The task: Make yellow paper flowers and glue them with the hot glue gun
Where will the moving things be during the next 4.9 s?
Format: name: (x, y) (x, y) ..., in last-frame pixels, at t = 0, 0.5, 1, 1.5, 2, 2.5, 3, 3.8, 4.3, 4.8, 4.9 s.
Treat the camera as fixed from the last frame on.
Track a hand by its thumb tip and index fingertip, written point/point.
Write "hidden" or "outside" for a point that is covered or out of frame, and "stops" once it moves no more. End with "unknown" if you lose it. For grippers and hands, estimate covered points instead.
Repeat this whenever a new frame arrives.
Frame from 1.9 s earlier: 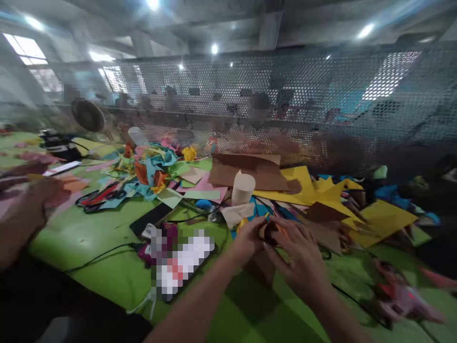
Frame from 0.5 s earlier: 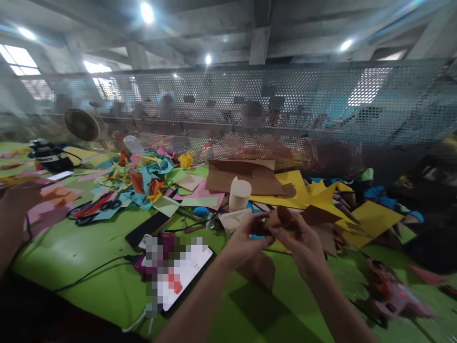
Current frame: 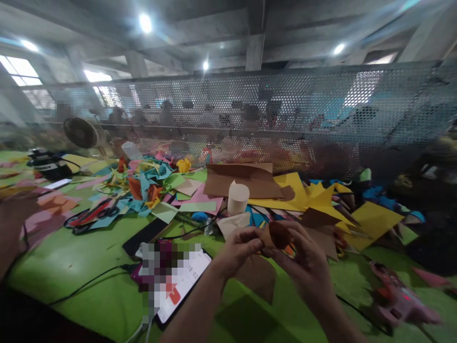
brown paper cone: (277, 237) (276, 240) (257, 265) (258, 279) stops
crumpled beige paper: (233, 224) (233, 224) (235, 220) (260, 250) (274, 328) outside (267, 331) (266, 326) (262, 326) (264, 330) (266, 328)
left hand: (265, 243)/(269, 247) (260, 240)/(262, 245) (229, 225)/(231, 221) (243, 250)/(253, 247) outside/(260, 295) outside outside (247, 334)/outside (237, 324)/(248, 302) (250, 327)/(253, 328) (251, 324)/(254, 326)
right hand: (267, 248)/(268, 235) (267, 246)/(268, 233) (256, 259)/(255, 254) (272, 251)/(268, 238) (299, 333)/(288, 311) outside (291, 336)/(288, 333) (287, 327)/(285, 333) (282, 327)/(281, 331) (280, 327)/(276, 322) (279, 338)/(272, 313)

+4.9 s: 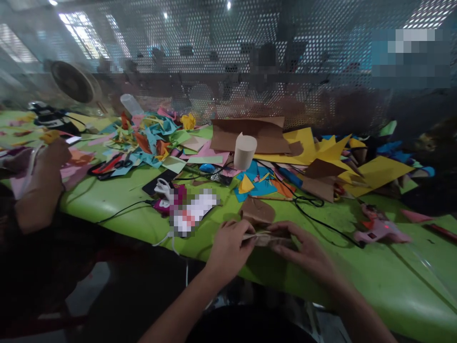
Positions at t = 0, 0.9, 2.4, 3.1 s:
brown paper cone: (259, 211) (252, 214) (265, 192) (271, 196)
crumpled beige paper: (263, 238) (265, 221) (283, 194) (281, 191)
left hand: (251, 238)/(253, 238) (260, 222)/(262, 209) (266, 197)/(268, 194) (269, 201)/(269, 200)
right hand: (272, 243)/(269, 231) (279, 225)/(278, 225) (276, 192)/(267, 190) (283, 187)/(283, 192)

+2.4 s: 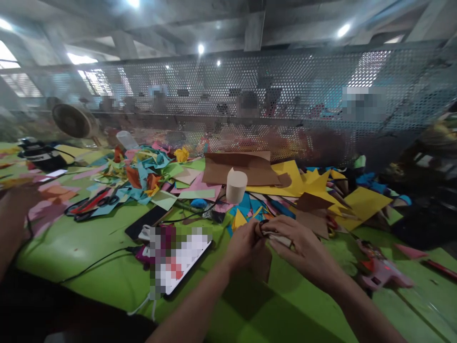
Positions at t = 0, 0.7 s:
right hand: (270, 237)/(261, 234) (276, 230)/(277, 236)

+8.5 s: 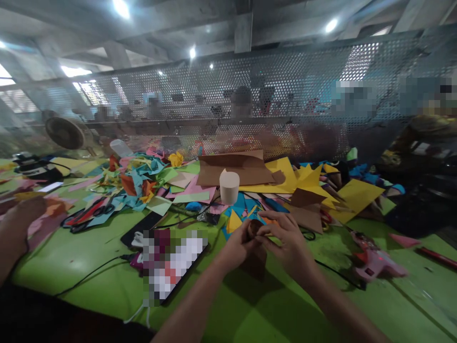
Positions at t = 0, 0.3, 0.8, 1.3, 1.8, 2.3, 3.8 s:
brown paper cone: (253, 230) (254, 228) (253, 226) (250, 226) (217, 210) (238, 220) (234, 219)
crumpled beige paper: hidden hidden hidden hidden (217, 209) (238, 220) (234, 218)
small folded yellow paper: (233, 222) (233, 222) (233, 222) (233, 222) (233, 222) hidden (254, 213)
left hand: (266, 239)/(261, 230) (259, 238)/(259, 224) (257, 240)/(254, 219) (258, 234)/(254, 221) (234, 210)/(225, 209) (250, 221)/(246, 219) (241, 218)/(239, 219)
right hand: (260, 232)/(260, 234) (258, 234)/(257, 234) (256, 237)/(252, 225) (260, 233)/(256, 223) (305, 205)/(303, 199) (274, 220)/(271, 216) (264, 209)/(261, 212)

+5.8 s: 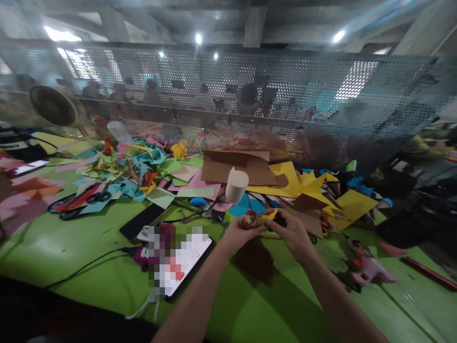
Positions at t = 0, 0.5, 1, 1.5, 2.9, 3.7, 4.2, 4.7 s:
brown paper cone: (249, 221) (247, 221) (250, 223) (262, 233) (265, 233) (261, 228) stops
small folded yellow paper: (268, 218) (267, 219) (276, 223) (277, 223) (264, 226) (259, 218) stops
left hand: (268, 228)/(262, 223) (267, 229)/(260, 223) (267, 232)/(260, 225) (271, 243)/(267, 230) (270, 234)/(269, 225) (261, 224)/(263, 221) stops
right hand: (264, 220)/(265, 214) (268, 223)/(262, 214) (274, 223)/(274, 219) (269, 221)/(276, 219) (267, 226)/(264, 219) (267, 229)/(264, 221) (268, 235)/(259, 238) (266, 233)/(261, 237)

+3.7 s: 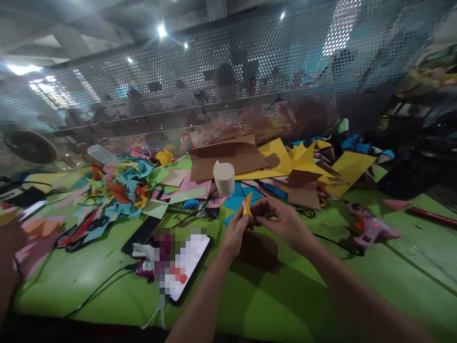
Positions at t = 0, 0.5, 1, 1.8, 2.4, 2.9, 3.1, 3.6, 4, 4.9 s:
right hand: (256, 217)/(252, 210) (259, 223)/(251, 227) (258, 221)/(253, 226) (261, 219)/(250, 222) (259, 222)/(253, 227) (258, 221)/(248, 225) (259, 222)/(249, 224) stops

